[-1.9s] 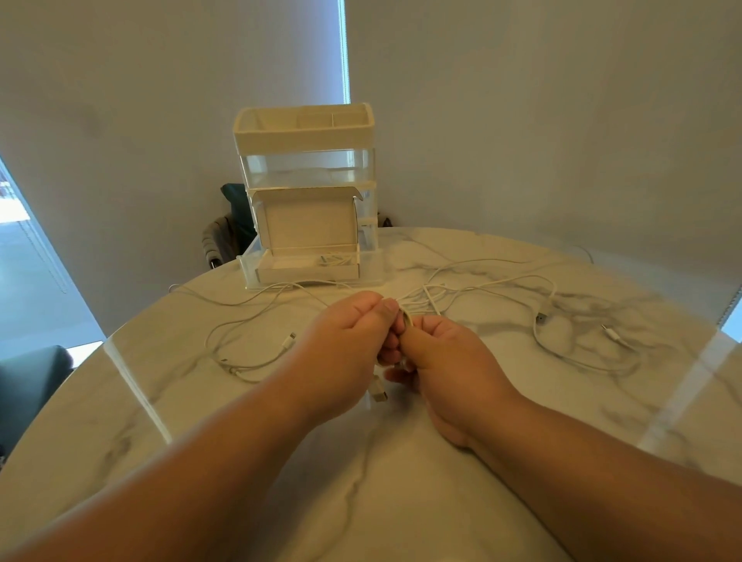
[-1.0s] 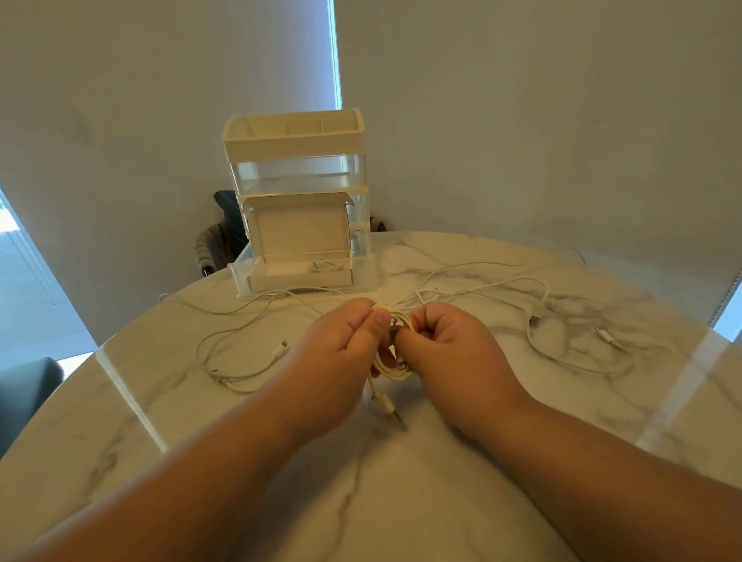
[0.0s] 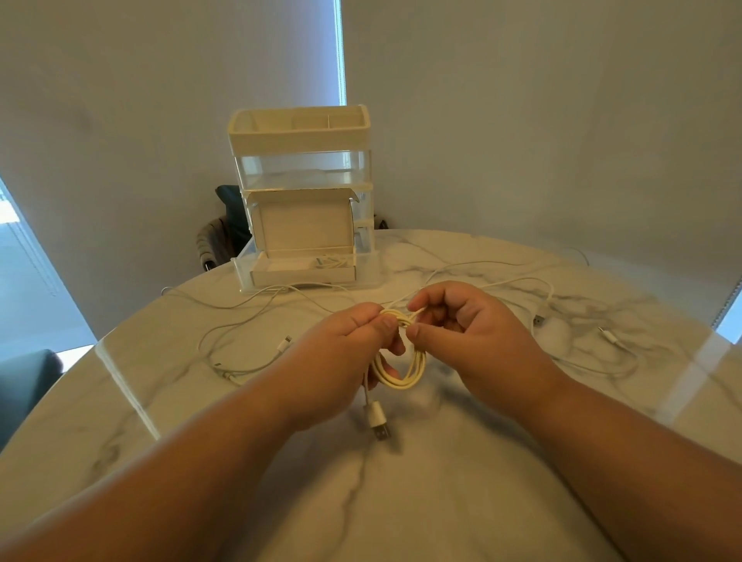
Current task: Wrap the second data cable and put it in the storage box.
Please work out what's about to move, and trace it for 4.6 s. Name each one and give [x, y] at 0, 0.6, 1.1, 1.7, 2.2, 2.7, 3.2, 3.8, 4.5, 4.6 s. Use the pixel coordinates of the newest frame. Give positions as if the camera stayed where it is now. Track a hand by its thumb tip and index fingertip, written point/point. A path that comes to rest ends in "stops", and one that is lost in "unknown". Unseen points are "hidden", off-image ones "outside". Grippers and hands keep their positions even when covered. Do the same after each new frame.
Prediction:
coiled cream data cable: [399, 351] [386, 315] [396, 321] [400, 331] [394, 330] [385, 329] [388, 332] [403, 321] [394, 327] [397, 324]
left hand: [397, 316]/[407, 348] [364, 288]/[385, 313] [369, 295]/[389, 323] [379, 304]/[397, 328] [371, 302]/[394, 324] [366, 301]/[386, 320] [375, 310]/[397, 328] [375, 308]/[404, 322] [370, 309]/[383, 308] [363, 304]/[371, 304]
right hand: [405, 332]/[405, 311] [408, 293]/[390, 315] [393, 351]/[391, 338] [399, 346]/[417, 287] [390, 346]/[399, 299] [390, 339]/[393, 313] [390, 345]/[384, 320] [437, 296]/[442, 296] [421, 321]/[422, 299] [426, 318]/[425, 298]

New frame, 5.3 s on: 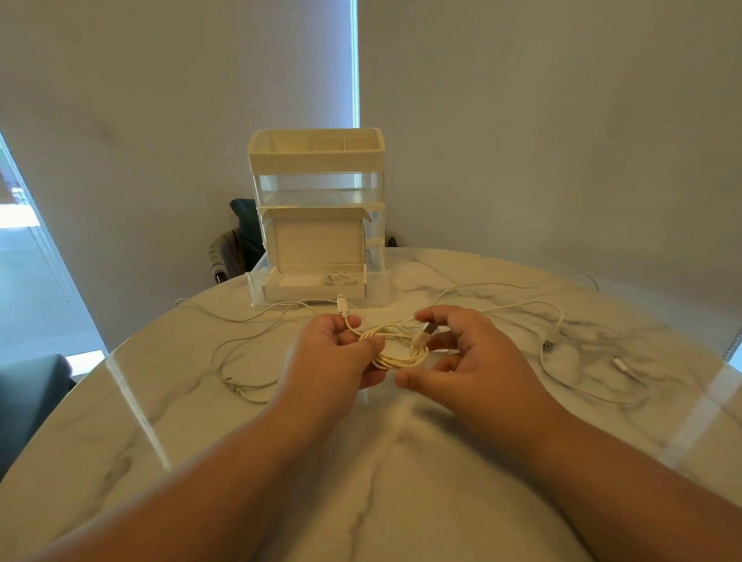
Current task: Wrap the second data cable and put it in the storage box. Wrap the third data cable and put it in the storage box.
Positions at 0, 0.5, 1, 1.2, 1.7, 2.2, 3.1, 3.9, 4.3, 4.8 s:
coiled cream data cable: [395, 346] [379, 337] [298, 249] [298, 248] [296, 273] [298, 275] stops
white USB data cable: [493, 309] [493, 309] [493, 309] [493, 309] [493, 309] [493, 309] [493, 309] [493, 309] [493, 309] [412, 337]
left hand: [382, 337]/[364, 319] [372, 327]/[346, 302] [297, 231]/[296, 242] [284, 237]/[288, 245] [279, 267]/[281, 268] [297, 257]/[292, 270] [290, 206]/[308, 216] [338, 350]/[340, 346] [398, 365]/[402, 311] [392, 322]/[413, 309]
right hand: [395, 376]/[411, 314] [384, 365]/[394, 316] [306, 263]/[319, 236] [305, 265]/[315, 236] [309, 273]/[302, 268] [317, 267]/[311, 269] [339, 313]/[337, 309] [439, 380]/[434, 352] [432, 363]/[435, 362] [419, 365]/[416, 354]

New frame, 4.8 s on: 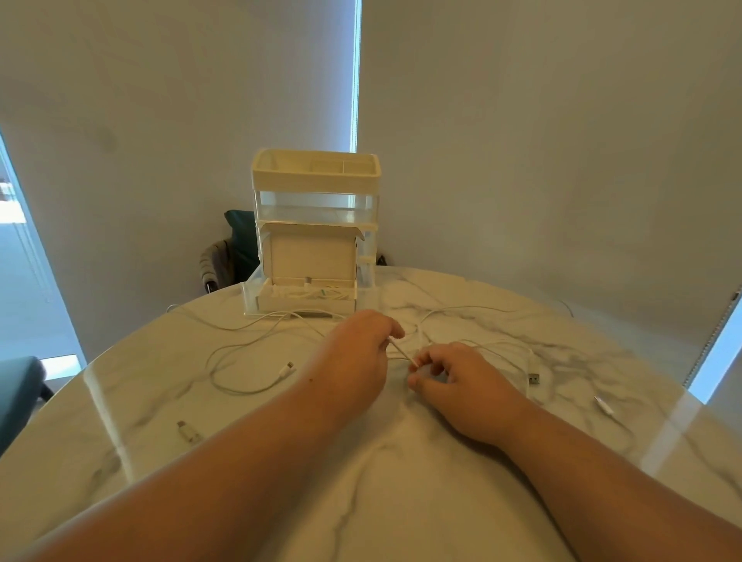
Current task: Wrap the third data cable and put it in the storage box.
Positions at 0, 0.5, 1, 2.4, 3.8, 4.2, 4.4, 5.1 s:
white USB data cable: [400, 350] [395, 302] [405, 282] [420, 312] [327, 315] [324, 302] [329, 285] [376, 318]
left hand: [382, 335]/[402, 324] [359, 317]/[374, 308] [336, 310]/[350, 307] [388, 290]/[387, 294] [266, 244]/[262, 247] [253, 234]/[327, 293] [231, 211]/[315, 260] [350, 280]/[340, 351]
right hand: [405, 376]/[403, 366] [430, 339]/[424, 312] [458, 362]/[441, 354] [429, 366]/[419, 371] [439, 355]/[445, 388] [465, 331]/[467, 362] [455, 340]/[453, 366] [493, 318]/[484, 340]

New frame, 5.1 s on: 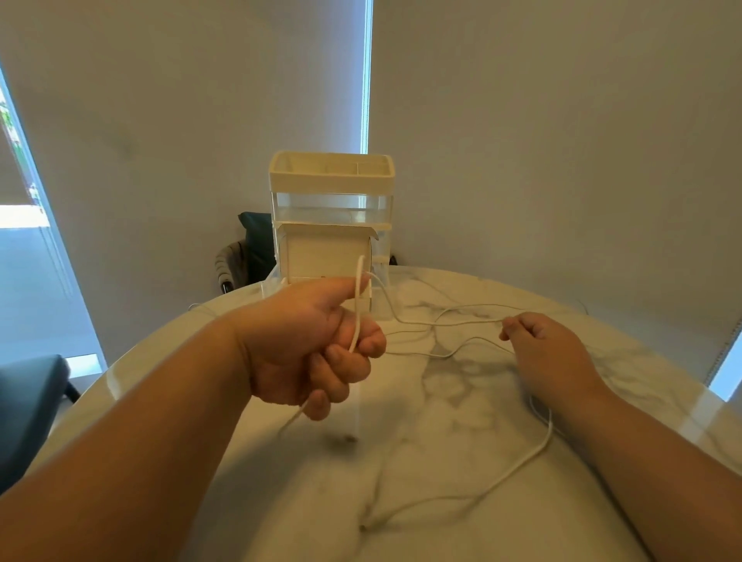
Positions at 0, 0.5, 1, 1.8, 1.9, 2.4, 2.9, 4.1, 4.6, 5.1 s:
white USB data cable: [394, 315] [426, 311] [391, 205] [381, 327] [378, 324] [399, 305] [422, 346] [444, 301] [449, 294] [460, 299]
left hand: [371, 277]/[363, 345] [346, 271]/[345, 284] [338, 275]/[335, 282] [391, 338]/[411, 330] [387, 332]/[397, 312] [377, 341]/[396, 355] [404, 341]/[387, 365] [406, 301]/[391, 337] [412, 313]/[441, 327] [418, 327]/[448, 340]
right hand: [509, 316]/[500, 337] [522, 297]/[509, 302] [512, 137]/[495, 103] [386, 347]/[401, 313] [391, 357]/[395, 355] [417, 350]/[403, 358] [416, 368]/[406, 348] [463, 297]/[461, 307] [469, 296]/[462, 296] [487, 291]/[481, 283]

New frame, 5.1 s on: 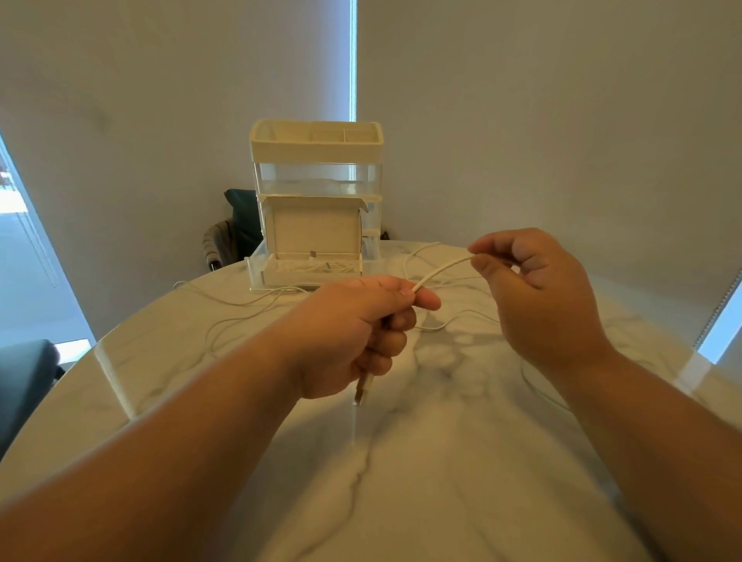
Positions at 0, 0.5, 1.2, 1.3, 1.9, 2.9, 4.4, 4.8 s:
white USB data cable: [450, 264] [455, 271] [402, 234] [411, 224] [405, 240] [399, 277] [358, 331] [365, 326]
left hand: [407, 295]/[437, 307] [432, 312]/[462, 335] [368, 245]/[408, 241] [371, 248]/[406, 243] [377, 252]/[414, 253] [360, 248]/[352, 264] [322, 248]/[349, 248] [328, 238]/[352, 236]
right hand: [478, 256]/[472, 247] [476, 256]/[464, 249] [399, 336]/[385, 358] [394, 348]/[388, 367] [403, 359]/[389, 373] [421, 302]/[406, 319] [381, 357]/[373, 360] [395, 344]/[396, 355]

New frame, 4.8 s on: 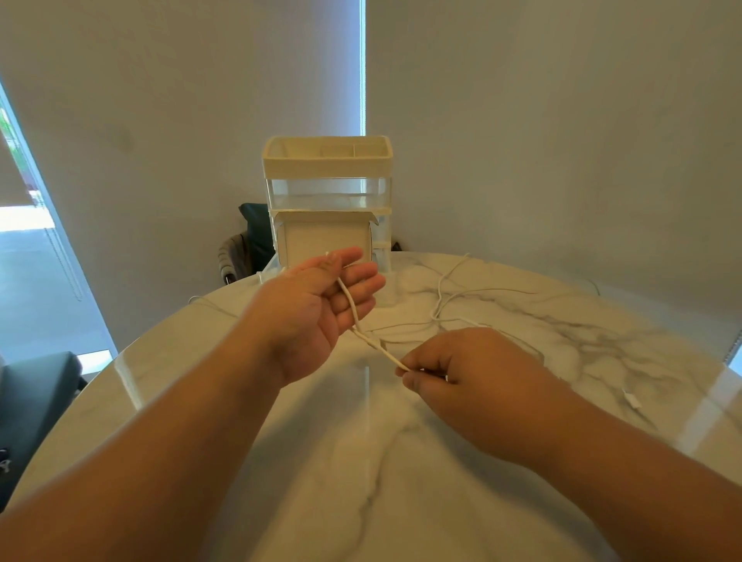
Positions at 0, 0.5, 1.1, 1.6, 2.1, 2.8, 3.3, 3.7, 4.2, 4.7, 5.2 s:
white USB data cable: [373, 344] [363, 342] [411, 340] [420, 336] [423, 340] [421, 318] [377, 309] [364, 327] [336, 327] [399, 348] [423, 344]
left hand: [336, 255]/[360, 253] [324, 268]/[346, 264] [417, 317]/[424, 351] [417, 353]/[440, 363] [430, 363]/[459, 362] [405, 310]/[405, 337] [342, 265]/[341, 284] [327, 263]/[343, 255] [319, 267]/[325, 254] [395, 327]/[408, 343] [417, 355]/[430, 386]
right hand: [404, 363]/[405, 374] [390, 379]/[398, 388] [418, 335]/[407, 353] [434, 322]/[422, 340] [434, 324]/[426, 336] [454, 307]/[444, 322] [388, 364]/[385, 382] [389, 375]/[362, 354] [380, 381]/[361, 382] [412, 342]/[408, 354] [437, 322]/[429, 332]

